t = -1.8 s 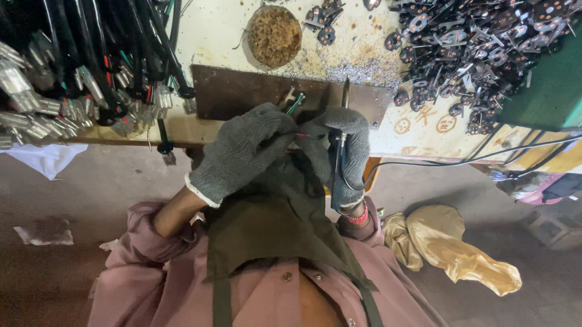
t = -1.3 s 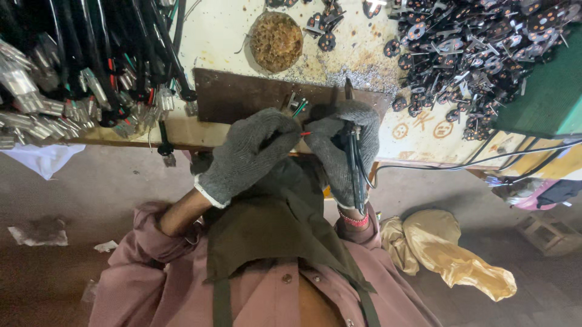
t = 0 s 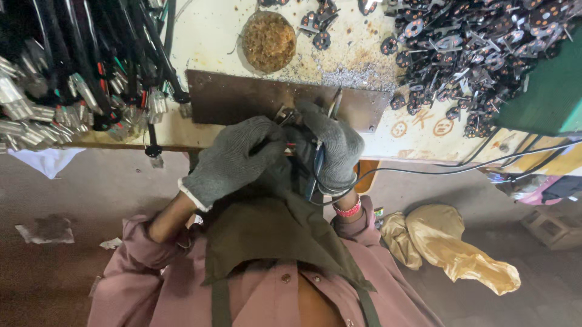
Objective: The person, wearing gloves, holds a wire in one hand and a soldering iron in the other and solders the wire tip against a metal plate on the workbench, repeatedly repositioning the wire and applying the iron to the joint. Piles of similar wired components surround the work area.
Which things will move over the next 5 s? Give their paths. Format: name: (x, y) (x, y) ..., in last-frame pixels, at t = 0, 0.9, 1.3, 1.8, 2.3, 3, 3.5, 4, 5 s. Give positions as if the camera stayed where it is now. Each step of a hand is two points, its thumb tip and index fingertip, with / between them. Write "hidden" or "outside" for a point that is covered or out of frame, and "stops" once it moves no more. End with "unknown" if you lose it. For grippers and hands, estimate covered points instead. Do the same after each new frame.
soldering iron with blue handle: (321, 148) (322, 147) (330, 146) (329, 163) (323, 168) (328, 167) (322, 167) (326, 165) (372, 161)
black cable with colored wires: (273, 144) (252, 131) (245, 133) (244, 132) stops
left hand: (279, 143)/(277, 135) (287, 122)/(284, 115) (287, 121)/(281, 110) (289, 123)/(281, 113) (291, 121)/(284, 115) (291, 117)/(281, 112) (288, 118)/(282, 112) (289, 119)/(282, 112) (285, 114)/(278, 111)
right hand: (294, 129)/(306, 113) (292, 131)/(308, 111) (309, 131)/(318, 114) (312, 153)/(319, 143) (304, 152)/(314, 146) (308, 155)/(317, 143) (303, 158)/(311, 144) (306, 154)/(316, 140) (358, 155)/(358, 142)

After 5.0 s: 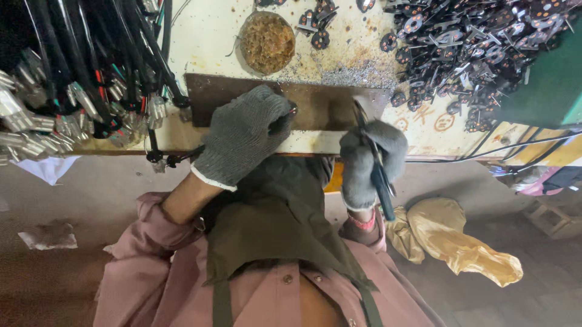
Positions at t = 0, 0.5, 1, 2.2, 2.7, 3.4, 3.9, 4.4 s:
soldering iron with blue handle: (374, 159) (419, 91) (370, 133) (342, 144) (331, 157) (345, 156) (376, 155) (372, 150)
black cable with colored wires: (241, 133) (232, 130) (233, 130) (233, 130) (231, 131) (247, 137) (287, 157) hidden
black cable with colored wires: (148, 114) (148, 114) (148, 114) (148, 114) (148, 114) (148, 114) (148, 114) (156, 132)
round black contact disc: (292, 108) (275, 107) (278, 104) (278, 104) (277, 104) (301, 116) (330, 167) hidden
round black contact disc: hidden hidden (343, 88) (330, 105) (329, 100) stops
left hand: (286, 115)/(278, 111) (271, 111)/(265, 109) (273, 109)/(266, 109) (274, 114)/(267, 110) (272, 114)/(267, 109) (294, 127)/(288, 120) (276, 162)/(280, 136) (193, 151)/(178, 152)
right hand: (360, 153)/(359, 140) (389, 69)/(419, 60) (356, 87)/(368, 85) (340, 134)/(329, 109) (322, 138)/(326, 125) (323, 140)/(325, 137) (361, 125)/(364, 120) (364, 122)/(369, 119)

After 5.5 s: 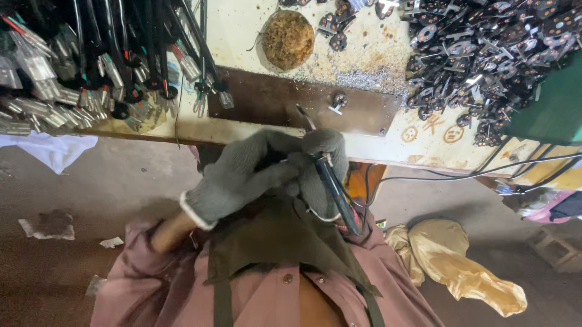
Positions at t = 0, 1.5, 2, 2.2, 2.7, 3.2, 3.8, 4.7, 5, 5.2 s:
soldering iron with blue handle: (326, 169) (359, 162) (358, 141) (367, 142) (360, 170) (344, 167) (340, 167) (338, 168) (340, 164) (341, 164)
black cable with colored wires: (268, 160) (274, 149) (216, 90) (240, 123) (250, 134) stops
round black contact disc: (339, 101) (339, 101) (337, 102) (332, 105) (311, 110) stops
left hand: (282, 168)/(284, 150) (298, 145)/(298, 141) (275, 52)/(266, 55) (279, 99)/(270, 93) (300, 123)/(298, 113) (303, 127)/(301, 112) (307, 129)/(307, 115) stops
right hand: (329, 136)/(329, 131) (319, 141)/(348, 129) (330, 116)/(358, 111) (333, 119)/(355, 114) (337, 159)/(344, 135) (328, 164)/(336, 148) (322, 163)/(332, 146) (322, 160)/(330, 143) stops

